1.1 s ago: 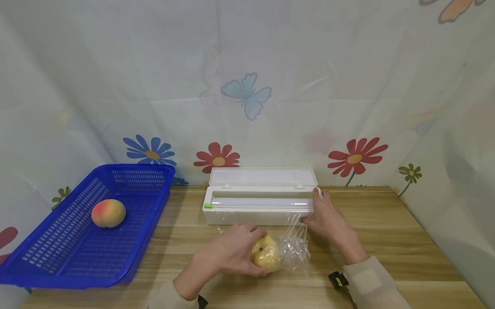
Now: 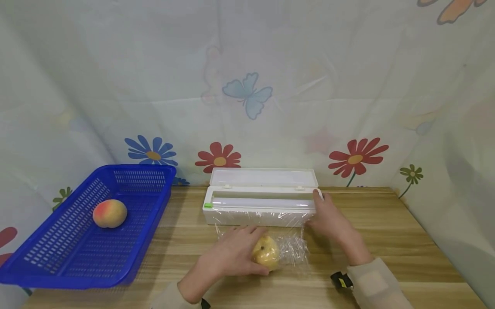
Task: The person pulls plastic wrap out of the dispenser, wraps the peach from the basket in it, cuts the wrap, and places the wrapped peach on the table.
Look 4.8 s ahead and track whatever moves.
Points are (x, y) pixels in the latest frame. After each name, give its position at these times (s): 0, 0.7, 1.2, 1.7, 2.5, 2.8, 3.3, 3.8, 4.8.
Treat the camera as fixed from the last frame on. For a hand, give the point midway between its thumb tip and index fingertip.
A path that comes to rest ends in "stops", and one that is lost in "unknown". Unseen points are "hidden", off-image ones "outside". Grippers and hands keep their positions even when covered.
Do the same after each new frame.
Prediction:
clear plastic wrap sheet: (284, 245) (270, 241) (262, 242) stops
left hand: (272, 248) (272, 248) (249, 218) (217, 202) (216, 206) (216, 201) stops
right hand: (313, 203) (285, 233) (277, 229) (264, 217) (231, 205) (219, 208) (217, 209) (219, 204) (217, 204)

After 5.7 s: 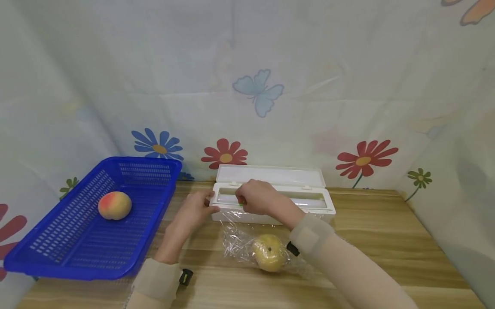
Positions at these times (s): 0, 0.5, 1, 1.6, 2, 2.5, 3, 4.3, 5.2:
clear plastic wrap sheet: (257, 241) (257, 241) (257, 241) (257, 241) (257, 241) (257, 241) (254, 247) (266, 250) (277, 253)
green slide cutter: hidden (276, 205) (303, 206) (324, 209) (329, 208) stops
left hand: (222, 201) (222, 200) (223, 202) (223, 202) (222, 202) (224, 200) (225, 198) (262, 249) (270, 243)
right hand: (250, 204) (284, 205) (308, 209) (328, 209) (331, 208) (296, 225) (274, 249) (271, 243) (273, 233)

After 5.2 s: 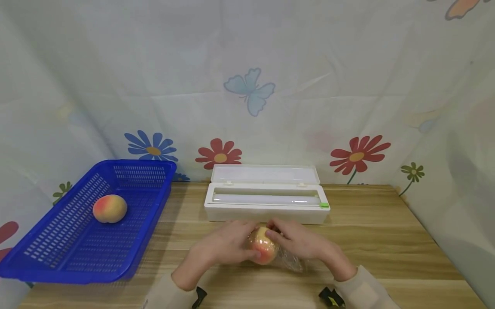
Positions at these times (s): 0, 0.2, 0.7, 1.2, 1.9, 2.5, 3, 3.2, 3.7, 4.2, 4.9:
yellow-pink peach: (264, 245) (264, 245) (263, 241) (265, 234) (272, 214) (272, 211) (268, 211) (266, 211) stops
clear plastic wrap sheet: (270, 251) (269, 249) (263, 240) (265, 233) (262, 206) (261, 200) (263, 202) (263, 202) (262, 202) (264, 207) (265, 208)
left hand: (265, 241) (267, 241) (264, 238) (269, 228) (262, 218) (262, 205) (266, 205) (267, 206) (266, 206) (265, 208) (269, 209)
right hand: (268, 231) (266, 229) (265, 237) (265, 232) (275, 213) (275, 210) (273, 212) stops

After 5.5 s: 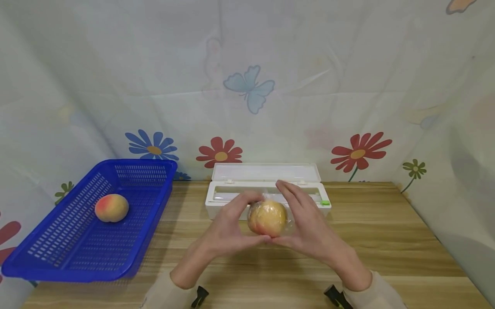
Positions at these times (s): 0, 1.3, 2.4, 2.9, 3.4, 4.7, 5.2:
yellow-pink peach: (268, 218) (254, 205) (248, 198) (252, 201) (257, 208) (250, 199) (253, 199)
clear plastic wrap sheet: (269, 215) (273, 202) (268, 185) (273, 190) (282, 200) (273, 188) (271, 186)
left hand: (271, 217) (259, 199) (249, 190) (253, 193) (259, 199) (253, 191) (255, 192)
right hand: (275, 211) (284, 205) (278, 210) (280, 201) (284, 196) (290, 201) (280, 199)

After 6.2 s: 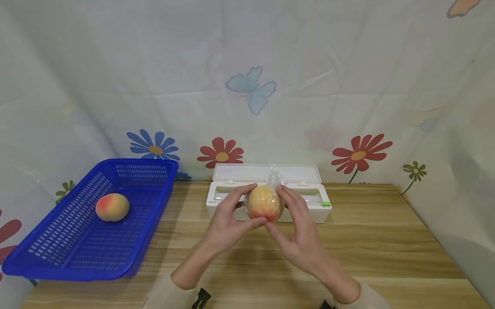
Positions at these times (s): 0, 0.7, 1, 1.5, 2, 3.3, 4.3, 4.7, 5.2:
yellow-pink peach: (265, 204) (270, 207) (271, 210) (271, 208) (272, 213) (268, 214) (257, 196) (259, 198) (267, 195)
clear plastic wrap sheet: (269, 194) (271, 199) (271, 203) (271, 201) (272, 206) (268, 210) (257, 193) (259, 196) (267, 193)
left hand: (266, 201) (271, 207) (273, 207) (271, 211) (268, 213) (270, 213) (256, 187) stops

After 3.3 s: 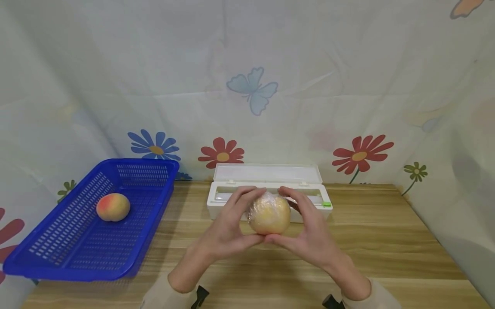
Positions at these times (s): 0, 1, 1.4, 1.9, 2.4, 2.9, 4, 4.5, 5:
yellow-pink peach: (269, 215) (258, 196) (260, 198) (268, 195) (269, 194) (273, 193) (276, 201) (279, 203) (308, 207)
clear plastic wrap sheet: (269, 210) (258, 194) (260, 196) (268, 194) (269, 192) (273, 191) (276, 198) (278, 200) (306, 205)
left hand: (271, 213) (257, 187) (258, 188) (259, 189) (259, 191) (259, 193) (261, 197) (265, 201) (257, 197)
right hand: (274, 211) (276, 205) (279, 201) (282, 200) (284, 201) (287, 201) (284, 202) (280, 204) (312, 203)

